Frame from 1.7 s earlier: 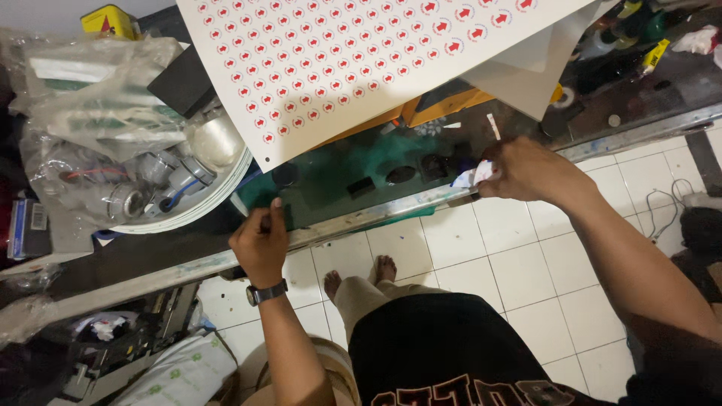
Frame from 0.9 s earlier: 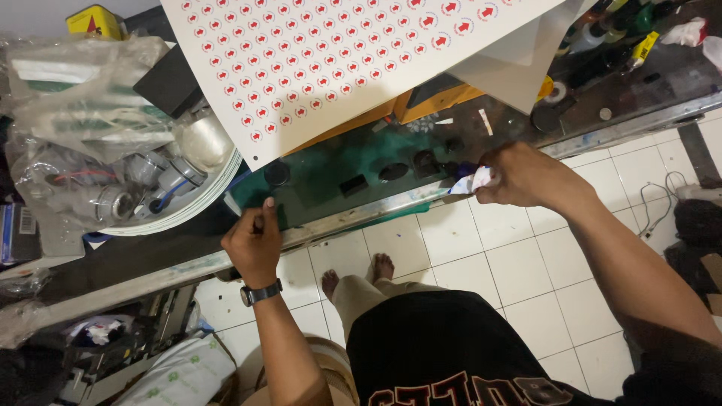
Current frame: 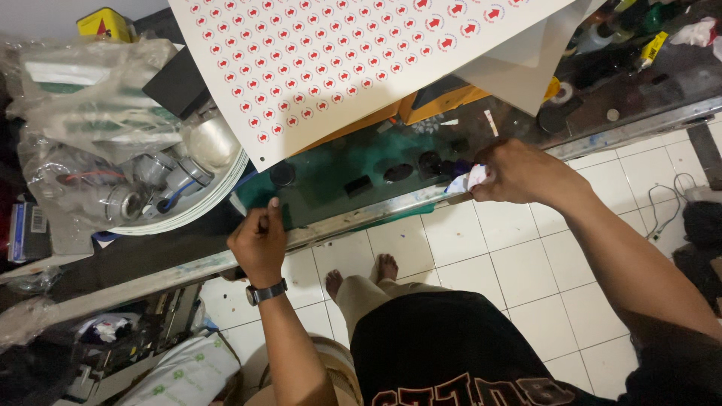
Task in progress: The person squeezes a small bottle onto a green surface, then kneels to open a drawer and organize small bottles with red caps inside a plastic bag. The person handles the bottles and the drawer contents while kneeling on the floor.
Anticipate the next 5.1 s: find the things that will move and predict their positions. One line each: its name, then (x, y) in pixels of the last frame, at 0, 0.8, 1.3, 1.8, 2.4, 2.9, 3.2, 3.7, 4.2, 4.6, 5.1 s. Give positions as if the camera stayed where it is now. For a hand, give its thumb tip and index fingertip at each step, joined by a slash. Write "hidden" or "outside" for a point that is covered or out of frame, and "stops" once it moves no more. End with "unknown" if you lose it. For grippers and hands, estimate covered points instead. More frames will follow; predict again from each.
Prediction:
dark blue ink bottle with nozzle: (457, 169) (461, 170) (460, 168) (464, 171) (459, 174) (469, 181) (467, 181) (466, 182) (476, 180) (486, 192) (490, 225)
crumpled ink-stained white tissue: (468, 179) (471, 181) (470, 179) (475, 179) (467, 183) (481, 191) (479, 192) (478, 192) (489, 191) (501, 205) (507, 243)
right hand: (471, 196)/(489, 184) (474, 197)/(485, 178) (469, 194)/(486, 178) (471, 196)/(494, 180) (470, 200)/(483, 184) (484, 204)/(494, 188) (480, 204)/(492, 190) (481, 206)/(497, 194) (482, 205)/(488, 185) (496, 220)/(494, 191) (489, 255)/(494, 225)

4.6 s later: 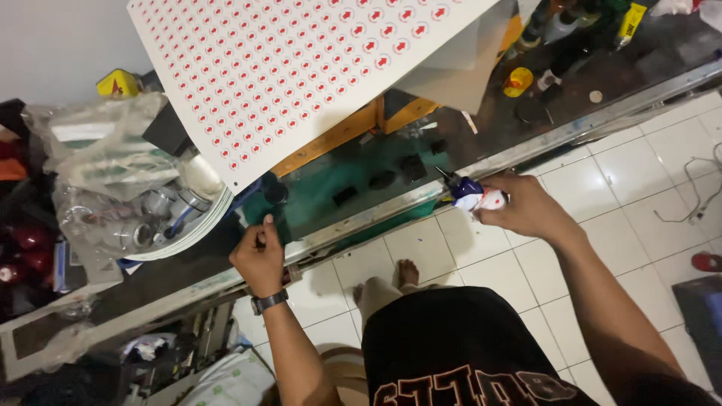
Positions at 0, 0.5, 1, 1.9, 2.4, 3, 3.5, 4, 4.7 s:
dark blue ink bottle with nozzle: (465, 189) (472, 222) (462, 250) (438, 253) (424, 203) (420, 194) stops
crumpled ink-stained white tissue: (481, 201) (491, 237) (478, 271) (452, 272) (435, 217) (429, 207) (427, 204) stops
right hand: (476, 216)/(473, 188) (474, 251)/(477, 221) (461, 282)/(465, 253) (437, 279)/(443, 254) (427, 229)/(437, 205) (425, 221)/(437, 202) (423, 219)/(435, 200) stops

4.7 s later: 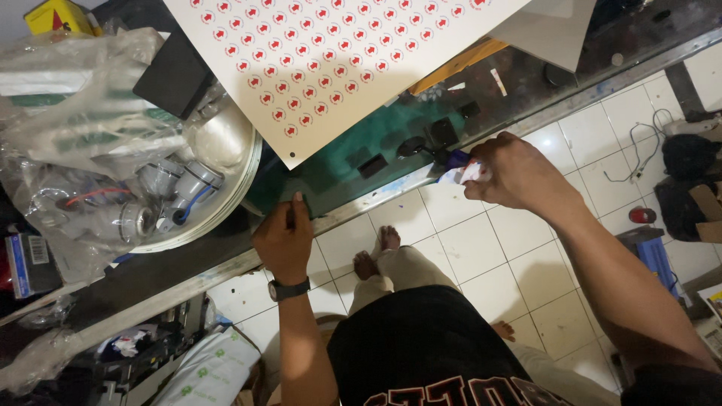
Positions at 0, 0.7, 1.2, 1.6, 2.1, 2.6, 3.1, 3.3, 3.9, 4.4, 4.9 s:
dark blue ink bottle with nozzle: (453, 161) (440, 168) (445, 163) (441, 161) (451, 156) (439, 158) (448, 153) (446, 153) (437, 159) (452, 154) (451, 156)
crumpled ink-stained white tissue: (464, 174) (451, 180) (456, 175) (450, 174) (456, 167) (444, 169) (453, 165) (452, 165) (445, 171) (458, 167) (456, 168)
right hand: (460, 191)/(471, 169) (448, 198)/(458, 174) (454, 196)/(466, 171) (448, 191)/(462, 169) (453, 185)/(470, 169) (446, 186)/(459, 167) (453, 183)/(470, 165) (448, 183)/(467, 164) (444, 188)/(464, 171) (453, 185)/(470, 166) (453, 186)/(469, 166)

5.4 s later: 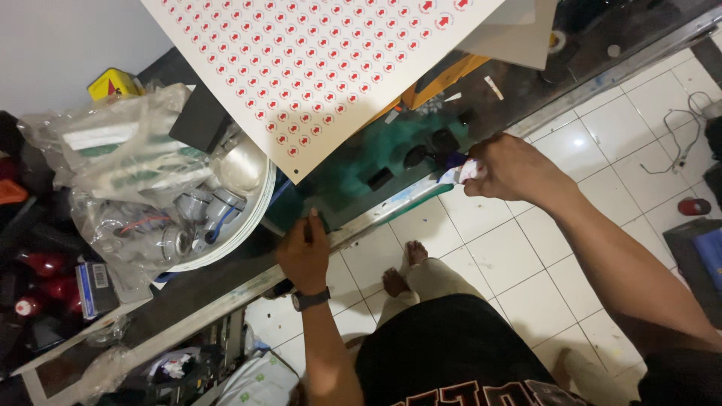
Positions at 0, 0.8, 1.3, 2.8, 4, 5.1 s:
dark blue ink bottle with nozzle: (453, 162) (496, 175) (624, 80) (609, 1) outside outside
crumpled ink-stained white tissue: (464, 173) (514, 193) (631, 104) (611, 23) outside outside
left hand: (310, 213)/(316, 232) (308, 216)/(311, 227) (452, 193)/(452, 194) (513, 187)/(507, 188) (477, 209)/(473, 212) (471, 215)/(467, 218)
right hand: (463, 190)/(478, 173) (500, 203)/(502, 175) (615, 108)/(622, 87) (604, 27)/(608, 3) outside outside

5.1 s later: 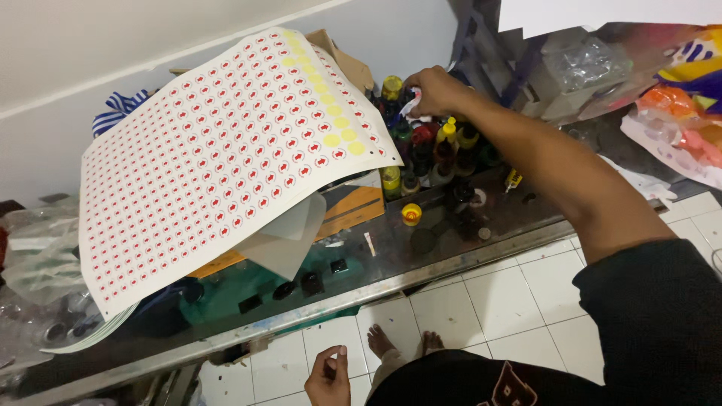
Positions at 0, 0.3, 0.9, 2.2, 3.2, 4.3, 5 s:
crumpled ink-stained white tissue: (413, 106) (414, 104) (424, 94) (457, 201) (425, 97) (403, 101) (421, 98)
black ink bottle: (460, 195) (460, 195) (460, 195) (462, 186) (425, 88) hidden hidden
left hand: (342, 349)/(342, 350) (342, 346)/(342, 346) (341, 349)/(341, 349) (348, 338)/(349, 337) (337, 353)/(337, 353) (331, 354)/(332, 354) (340, 349)/(342, 346)
right hand: (409, 117)/(404, 84) (412, 116)/(404, 84) (422, 105)/(418, 75) (450, 203)/(457, 179) (431, 106)/(423, 84) (407, 106)/(400, 82) (435, 100)/(426, 76)

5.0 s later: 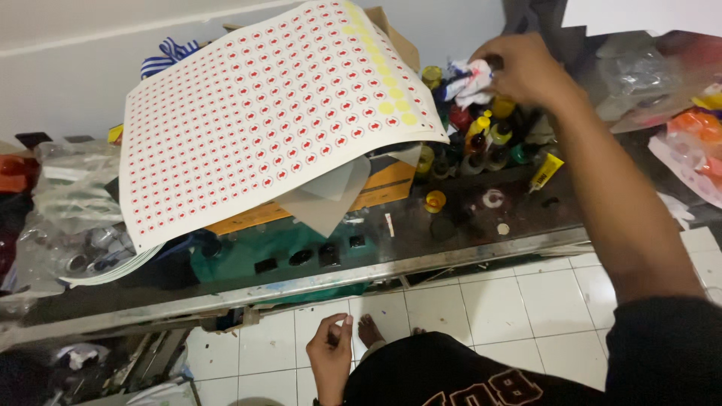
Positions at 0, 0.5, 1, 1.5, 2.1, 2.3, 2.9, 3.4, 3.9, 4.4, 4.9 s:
crumpled ink-stained white tissue: (469, 82) (521, 199) (501, 203) (498, 176) (414, 312) stops
left hand: (349, 320)/(349, 318) (388, 313)/(389, 310) (410, 328)/(412, 329) (369, 379)/(376, 375) outside/(392, 381) outside/(416, 395) outside/(408, 371) outside outside outside (440, 405)/(436, 397)
right hand: (478, 90)/(473, 65) (543, 205)/(536, 190) (517, 222)/(515, 210) (503, 241)/(498, 223) (416, 339)/(413, 312) (400, 362)/(388, 344) outside outside outside outside (458, 394)/(453, 373)

